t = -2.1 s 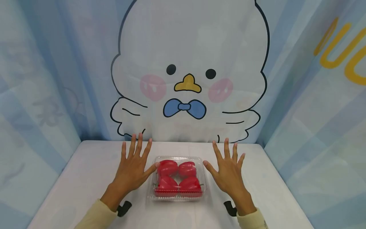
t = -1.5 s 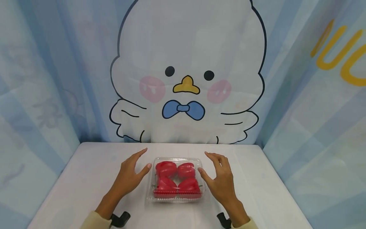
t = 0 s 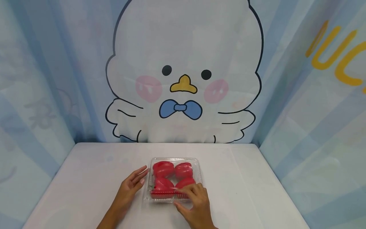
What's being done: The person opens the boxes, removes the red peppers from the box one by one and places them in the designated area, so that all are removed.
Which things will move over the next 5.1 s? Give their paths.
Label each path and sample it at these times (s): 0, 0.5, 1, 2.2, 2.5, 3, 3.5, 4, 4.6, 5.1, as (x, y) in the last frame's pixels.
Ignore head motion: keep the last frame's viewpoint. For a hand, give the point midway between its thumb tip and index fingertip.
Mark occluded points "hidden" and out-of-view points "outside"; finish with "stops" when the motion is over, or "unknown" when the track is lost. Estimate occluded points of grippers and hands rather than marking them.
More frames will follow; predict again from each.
right hand: (177, 195) (174, 199) (176, 200) (176, 198) (177, 196) (178, 194) (178, 191) (178, 186) (179, 183) (178, 181)

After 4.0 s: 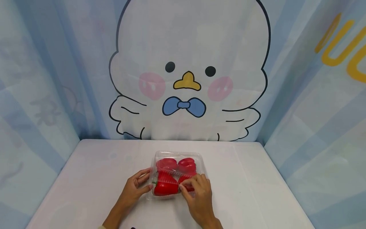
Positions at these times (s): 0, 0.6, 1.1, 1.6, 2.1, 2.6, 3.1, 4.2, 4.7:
clear plastic clamshell box: (177, 175) (178, 174) (178, 173) (179, 172) (179, 173) (178, 170) (178, 168) (178, 164) (178, 161)
right hand: (181, 184) (182, 181) (181, 179) (184, 175) (186, 162) (195, 151) (202, 144) (205, 139) (204, 140)

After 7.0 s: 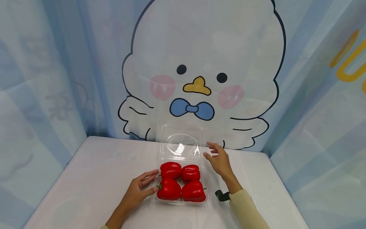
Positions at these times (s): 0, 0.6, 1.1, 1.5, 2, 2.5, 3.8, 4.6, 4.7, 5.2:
right hand: (206, 147) (202, 156) (200, 166) (198, 175) (195, 182) (192, 187) stops

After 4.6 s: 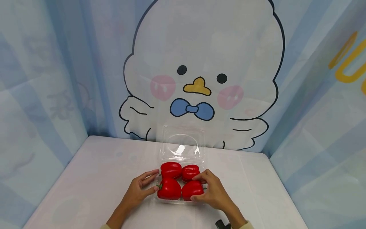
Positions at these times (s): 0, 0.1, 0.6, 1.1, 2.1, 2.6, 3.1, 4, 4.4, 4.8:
red bell pepper: (193, 191) (193, 191) (193, 191) (194, 192) (195, 192) (195, 191) (196, 191) (198, 188) (200, 185) (204, 182)
right hand: (192, 187) (192, 187) (193, 188) (195, 188) (196, 188) (197, 188) (199, 186) (202, 183) (204, 180) (208, 177)

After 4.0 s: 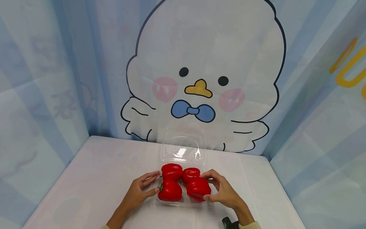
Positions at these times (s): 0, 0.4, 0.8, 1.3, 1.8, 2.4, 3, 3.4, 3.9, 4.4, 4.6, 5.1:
red bell pepper: (198, 189) (200, 186) (204, 184) (211, 180) (216, 177) stops
right hand: (202, 184) (204, 181) (208, 179) (215, 175) (221, 172) (224, 172) (225, 173) (223, 173) (223, 172) (223, 171) (223, 169) (216, 168)

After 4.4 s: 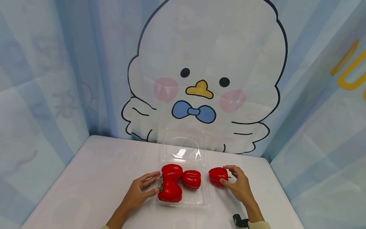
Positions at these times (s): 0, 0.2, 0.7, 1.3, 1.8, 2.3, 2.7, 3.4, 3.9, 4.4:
right hand: (224, 172) (223, 170) (217, 169) (206, 174) (197, 178) (191, 180) (191, 179) (191, 179) (192, 179) (195, 177)

